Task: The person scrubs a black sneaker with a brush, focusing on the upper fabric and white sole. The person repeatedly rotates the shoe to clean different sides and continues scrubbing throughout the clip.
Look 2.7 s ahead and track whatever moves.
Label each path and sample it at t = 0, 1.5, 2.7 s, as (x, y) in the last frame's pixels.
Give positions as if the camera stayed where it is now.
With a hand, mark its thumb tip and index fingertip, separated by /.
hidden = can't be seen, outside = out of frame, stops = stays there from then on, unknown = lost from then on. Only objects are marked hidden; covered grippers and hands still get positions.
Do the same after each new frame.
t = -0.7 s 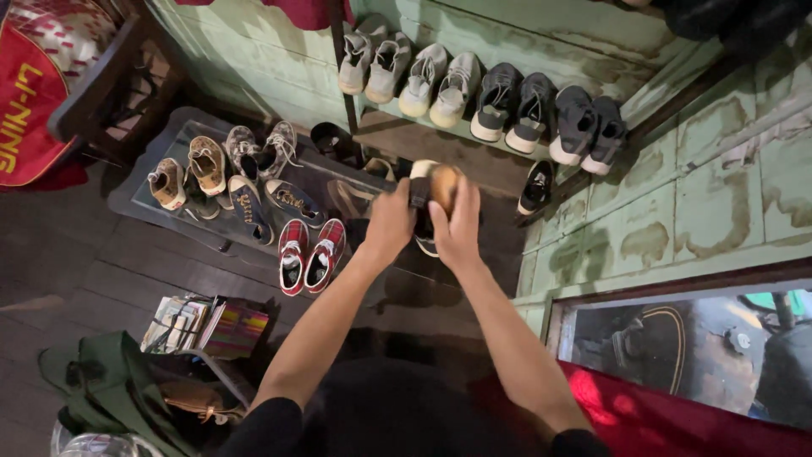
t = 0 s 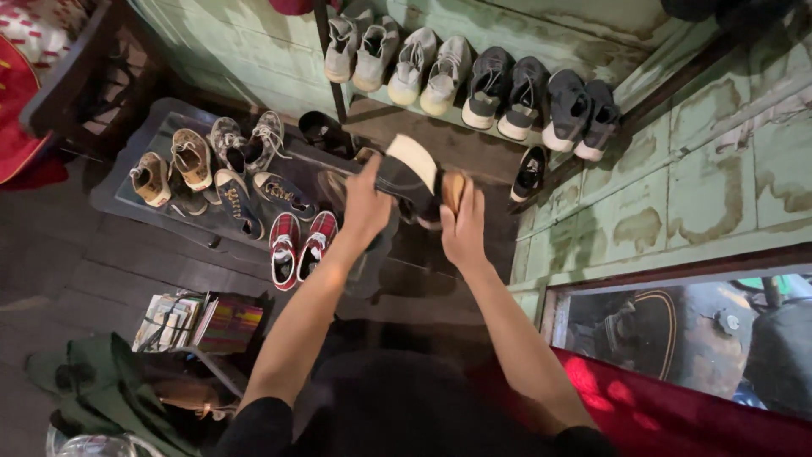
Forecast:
black sneaker with white sole: (409, 182) (440, 178) (386, 224)
wooden shoe brush: (452, 192) (497, 219) (433, 185)
left hand: (390, 176)/(394, 167) (388, 182)/(397, 174) (362, 240)/(358, 216)
right hand: (444, 207)/(468, 178) (481, 208)/(519, 202) (422, 182)/(436, 166)

